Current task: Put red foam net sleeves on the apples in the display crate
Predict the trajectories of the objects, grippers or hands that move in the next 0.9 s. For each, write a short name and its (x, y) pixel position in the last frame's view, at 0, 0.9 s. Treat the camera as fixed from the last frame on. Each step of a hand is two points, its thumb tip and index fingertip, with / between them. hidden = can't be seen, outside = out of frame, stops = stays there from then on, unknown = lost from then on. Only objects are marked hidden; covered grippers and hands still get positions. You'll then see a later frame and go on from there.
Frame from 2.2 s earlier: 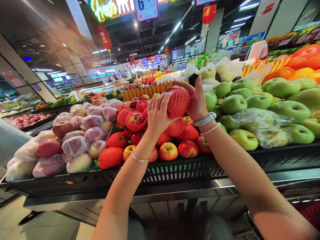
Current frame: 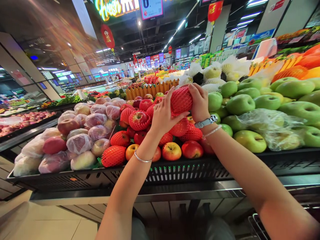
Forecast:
apple in red foam net: (181, 101) (101, 112)
left hand: (187, 112)/(174, 88) (100, 109)/(95, 110)
right hand: (189, 83)/(180, 91) (168, 107)/(166, 89)

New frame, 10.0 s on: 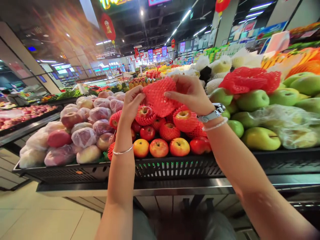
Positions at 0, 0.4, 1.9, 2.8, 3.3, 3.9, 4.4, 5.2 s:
red foam net sleeve: (160, 97) (161, 99) hidden (148, 92) (145, 95) (156, 99) (157, 101) (166, 98)
red-yellow apple: (159, 148) (159, 148) (157, 133) (160, 95) (155, 98) (155, 100) (157, 101) (166, 99)
left hand: (148, 90)/(144, 99) (146, 97)/(147, 97) unknown
right hand: (163, 92)/(171, 94) (162, 104)/(157, 93) (153, 123)/(150, 112) (161, 87)/(158, 90) (158, 92)/(156, 94) (160, 95)/(150, 97) (162, 99)/(153, 98) (167, 82)/(158, 86)

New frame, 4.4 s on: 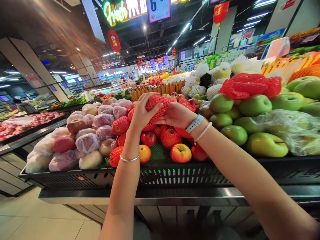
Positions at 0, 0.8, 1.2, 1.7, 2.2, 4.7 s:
red foam net sleeve: (158, 107) (166, 105) (165, 99) (175, 102) (176, 101) (175, 109)
red-yellow apple: (158, 107) (166, 105) (165, 97) (175, 101) (177, 99) (175, 109)
left hand: (162, 102)/(160, 95) (177, 113)/(170, 93) (173, 109)/(158, 85) (186, 118)/(162, 87) (182, 113)/(169, 88) (180, 118)/(183, 102)
right hand: (162, 105)/(153, 104) (166, 89)/(158, 93) (156, 102)/(164, 77) (191, 77)/(165, 86) (193, 82)/(171, 91) (173, 99)/(166, 102)

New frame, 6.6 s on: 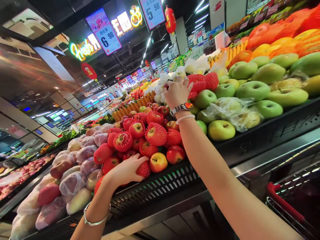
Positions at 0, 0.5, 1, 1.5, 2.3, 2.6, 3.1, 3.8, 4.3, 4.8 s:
red foam net sleeve: hidden (158, 84) (127, 114) (129, 118) (131, 120) (128, 122) (132, 121) (136, 112) (146, 94) (144, 97)
left hand: (143, 178)/(151, 161) (119, 121)/(117, 112) (122, 117)/(128, 121) (124, 119)/(122, 119) (126, 120)/(126, 120) (125, 120)/(124, 120) (113, 120)/(124, 118) (128, 121)/(130, 120) (151, 170)/(168, 158) (156, 172)/(165, 156)
right hand: (165, 89)/(164, 89) (164, 90)/(157, 86) (136, 115)/(123, 111) (137, 118)/(127, 104) (136, 118)/(127, 108) (137, 112)/(130, 108) (137, 121)/(134, 121) (136, 114)/(129, 108) (142, 96)/(139, 91) (142, 99)/(139, 97)

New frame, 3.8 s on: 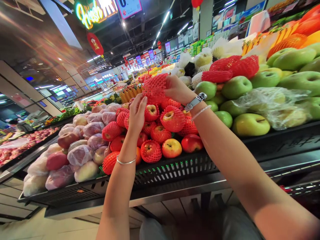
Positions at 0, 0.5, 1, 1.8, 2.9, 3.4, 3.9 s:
red foam net sleeve: (154, 89) (169, 68) (166, 72) (152, 93) (145, 100) (145, 99) (144, 103)
red-yellow apple: (171, 148) (171, 148) (172, 147) (120, 96) (141, 102) (145, 101) (145, 103)
left hand: (147, 96)/(148, 97) (163, 154)/(184, 145) (168, 156)/(179, 142) (106, 94)/(117, 93) (136, 93)/(141, 95) unknown
right hand: (154, 91)/(147, 83) (164, 70)/(160, 64) (164, 73)/(161, 70) (151, 99)/(158, 96) (147, 104)/(142, 98) (150, 107)/(140, 90) (147, 112)/(139, 93)

